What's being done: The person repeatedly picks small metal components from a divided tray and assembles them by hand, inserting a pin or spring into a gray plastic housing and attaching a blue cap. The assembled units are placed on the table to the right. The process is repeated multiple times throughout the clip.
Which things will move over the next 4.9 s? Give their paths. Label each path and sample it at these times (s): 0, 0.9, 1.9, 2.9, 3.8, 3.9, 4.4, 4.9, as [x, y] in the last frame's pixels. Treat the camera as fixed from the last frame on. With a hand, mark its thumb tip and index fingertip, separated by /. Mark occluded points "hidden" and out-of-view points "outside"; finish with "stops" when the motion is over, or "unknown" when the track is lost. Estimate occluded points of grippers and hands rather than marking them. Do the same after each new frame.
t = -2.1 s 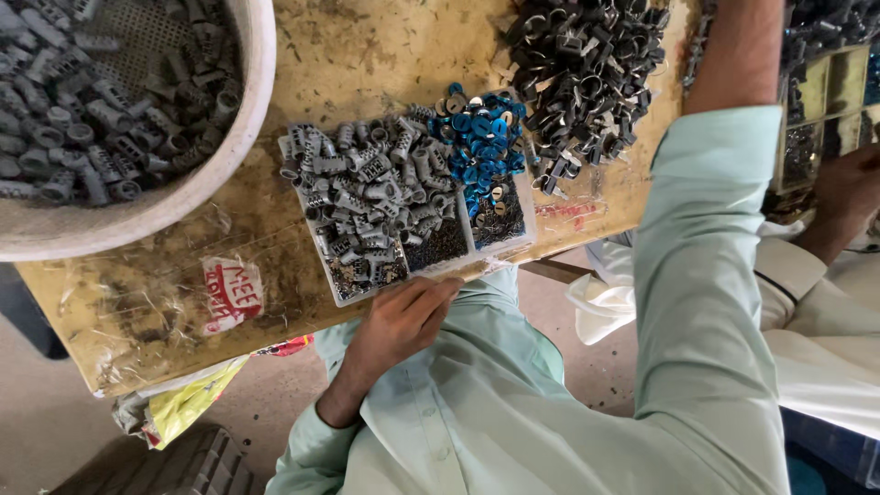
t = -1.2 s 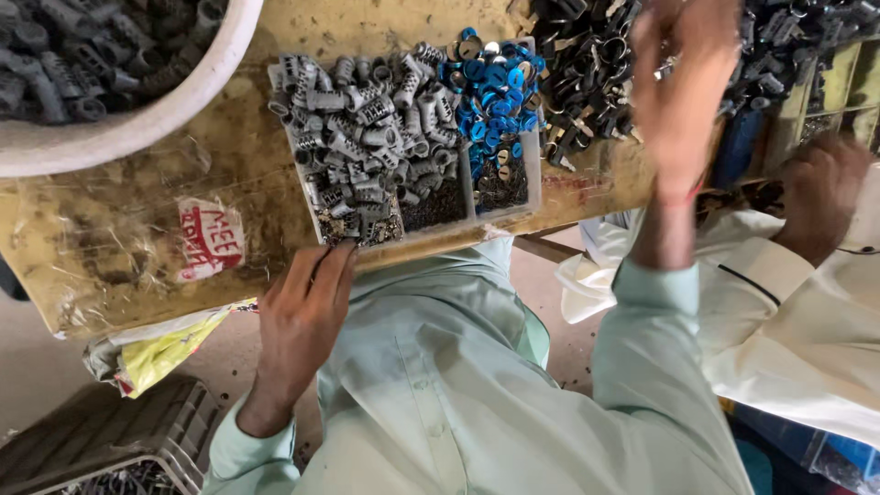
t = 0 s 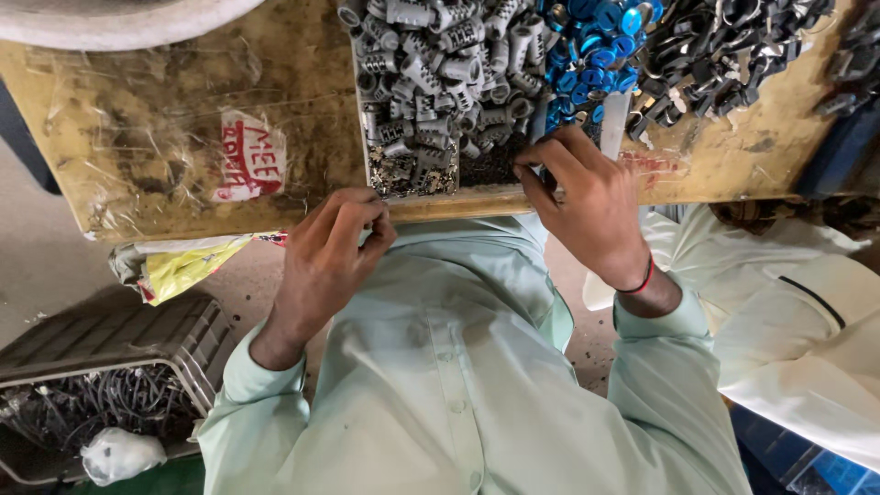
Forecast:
left hand: [388, 223]/[373, 213] [496, 208]/[499, 194] [494, 251]/[503, 239] [504, 231]/[505, 220] [487, 259]/[490, 258] [486, 260]/[489, 259] [484, 267]/[486, 260] [466, 258]/[465, 248]
right hand: [525, 171]/[525, 165] [540, 191]/[542, 181] [510, 249]/[532, 230] [551, 221]/[556, 212] [502, 258]/[509, 252] [505, 262]/[510, 252] [523, 194]/[532, 175] [485, 211]/[486, 186]

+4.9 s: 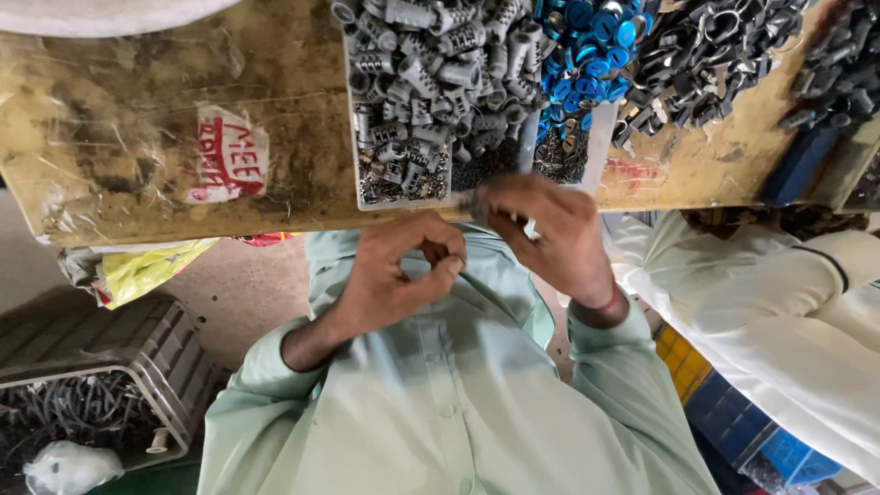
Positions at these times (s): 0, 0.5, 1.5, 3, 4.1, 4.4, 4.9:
gray lock cylinder housing: [474, 205] [482, 224] [476, 234] [506, 238] hidden hidden hidden
blue round cap: hidden hidden hidden [518, 240] [499, 244] stops
left hand: [458, 264]/[457, 254] [462, 241]/[454, 238] [479, 244]/[469, 226] [482, 262]/[504, 244] [492, 255]/[506, 235] [495, 257]/[499, 229] [489, 256]/[498, 228]
right hand: [476, 217]/[479, 193] [496, 227]/[489, 206] [480, 248]/[501, 227] [530, 250]/[525, 222] [498, 252]/[512, 229] [582, 168]/[590, 160] [575, 145]/[583, 135]

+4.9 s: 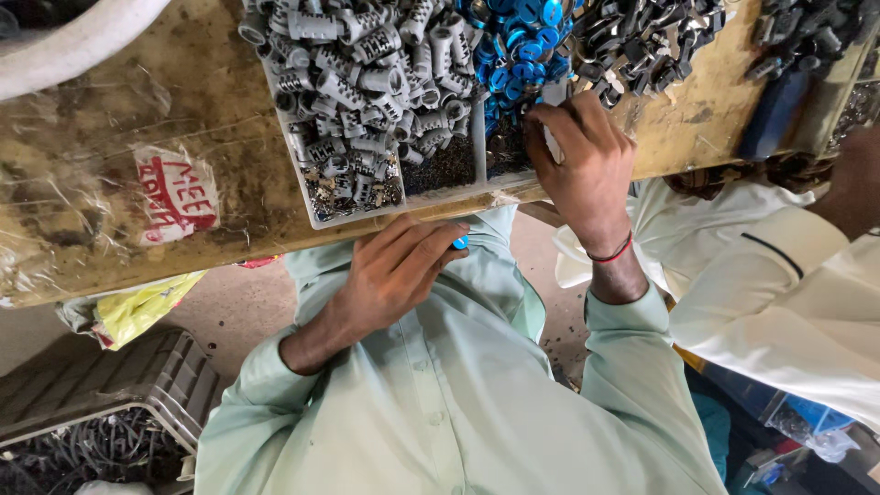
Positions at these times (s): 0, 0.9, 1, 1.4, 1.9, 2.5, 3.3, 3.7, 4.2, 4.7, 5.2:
blue round cap: [459, 242] [442, 259] [442, 259] [445, 257] [446, 258] [431, 248] [451, 223] [466, 230] [481, 236] hidden hidden
black-headed keys on ring: hidden hidden hidden hidden hidden hidden [581, 117] [581, 134] [502, 209] [477, 237] hidden
left hand: [459, 254]/[460, 225] [443, 266]/[440, 241] [443, 264]/[440, 239] [448, 267]/[443, 238] [448, 268]/[443, 238] [439, 256]/[433, 225] [451, 232]/[451, 207] [465, 241]/[469, 215] [477, 249]/[477, 225] [480, 284]/[468, 263] [335, 216]/[328, 201]
right hand: [532, 128]/[537, 118] [485, 181]/[482, 180] [494, 169]/[486, 170] [490, 176]/[481, 188] [471, 192]/[499, 172] [565, 145]/[571, 126] [575, 137]/[593, 119] [593, 153]/[605, 131] [502, 239]/[546, 221] [490, 291]/[502, 239] [467, 181]/[473, 168]

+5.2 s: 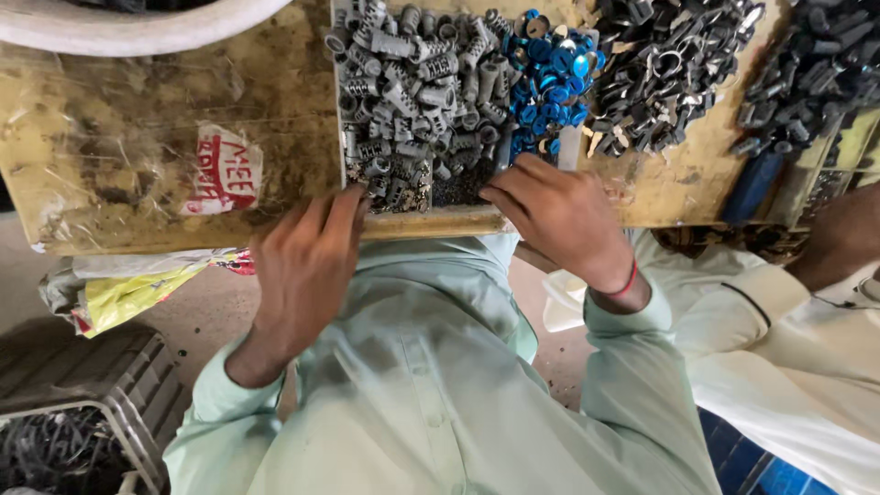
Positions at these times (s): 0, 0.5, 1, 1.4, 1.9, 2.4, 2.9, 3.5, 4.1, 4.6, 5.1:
small metal shutter piece: hidden hidden hidden [472, 219] [487, 233] [474, 236] [474, 230] [472, 248] [469, 252] [476, 245] [481, 239]
left hand: [364, 214]/[361, 199] [355, 211]/[354, 202] [368, 211]/[360, 199] [455, 229]/[460, 217] [474, 237]/[479, 218] [465, 236]/[466, 224] [464, 240]/[462, 225] [463, 253]/[465, 239] [462, 255]/[463, 238] [460, 246]/[468, 230] [472, 239]/[476, 233]
right hand: [487, 199]/[493, 189] [493, 200]/[493, 188] [485, 204]/[490, 190] [501, 220]/[490, 226] [496, 232]/[482, 228] [481, 241]/[496, 222] [481, 237]/[490, 221] [481, 246]/[478, 231] [480, 248]/[488, 219] [546, 193]/[557, 186] [493, 241]/[502, 231]

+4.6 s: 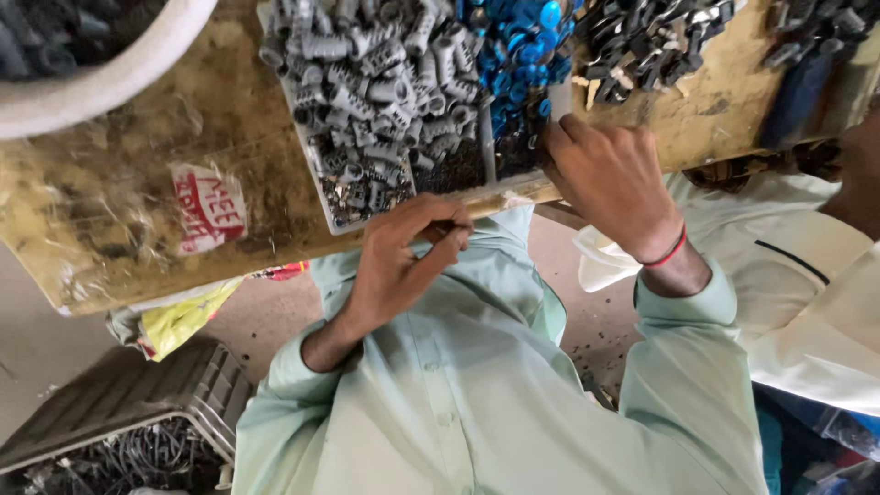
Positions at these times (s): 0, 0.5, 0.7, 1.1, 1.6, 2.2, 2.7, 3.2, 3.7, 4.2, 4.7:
small metal shutter piece: [476, 231] [482, 223] [478, 224] [473, 226] [461, 247] [468, 245] hidden hidden hidden hidden hidden
gray lock cylinder housing: hidden hidden hidden hidden hidden [478, 220] [474, 225] [460, 213] [478, 243] [479, 227] [480, 236]
blue round cap: hidden hidden hidden hidden hidden hidden hidden hidden hidden [545, 172] [486, 236]
left hand: [460, 235]/[463, 217] [471, 225]/[474, 217] [465, 225]/[470, 218] [464, 231]/[464, 220] [455, 256]/[456, 253] [461, 249]/[463, 244] [461, 239]/[456, 238] [464, 238]/[454, 227] [467, 258]/[474, 245] [461, 249]/[477, 235] [462, 264]/[473, 250]
right hand: [547, 157]/[559, 147] [496, 221]/[502, 211] [492, 229]/[499, 218] [487, 228]/[492, 220] [475, 239]/[476, 213] [489, 232]/[497, 210] [484, 222]/[467, 209] [489, 233]/[469, 219] [548, 145]/[552, 134] [541, 181]/[536, 175] [500, 243]/[494, 225]

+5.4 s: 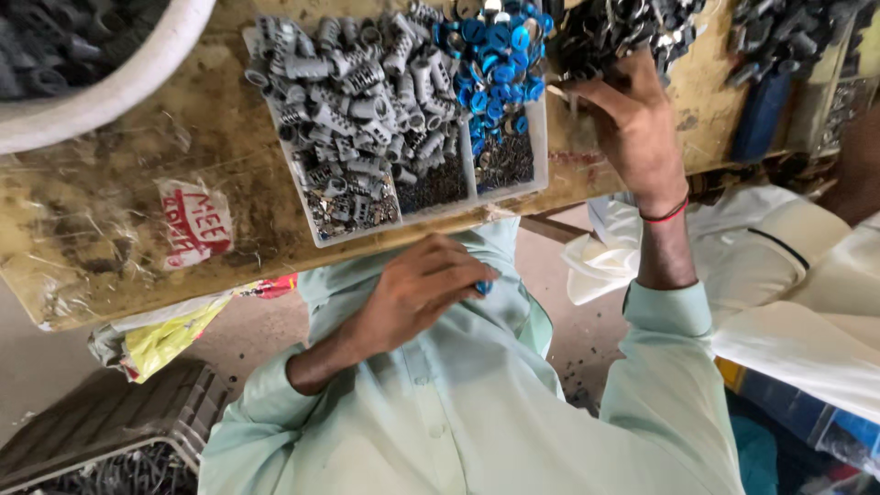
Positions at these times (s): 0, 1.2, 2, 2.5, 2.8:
blue round cap: [483, 286] [487, 275] [469, 249] [453, 246] hidden
black-headed keys on ring: hidden [586, 92] [623, 53] [492, 239] [490, 254]
left hand: [476, 296]/[488, 269] [480, 288]/[491, 261] [465, 262]/[475, 233] [437, 257]/[448, 230] [461, 282]/[454, 239]
right hand: [601, 108]/[582, 95] [578, 100]/[583, 75] [641, 63]/[637, 48] [491, 238]/[486, 214] [542, 264]/[521, 218]

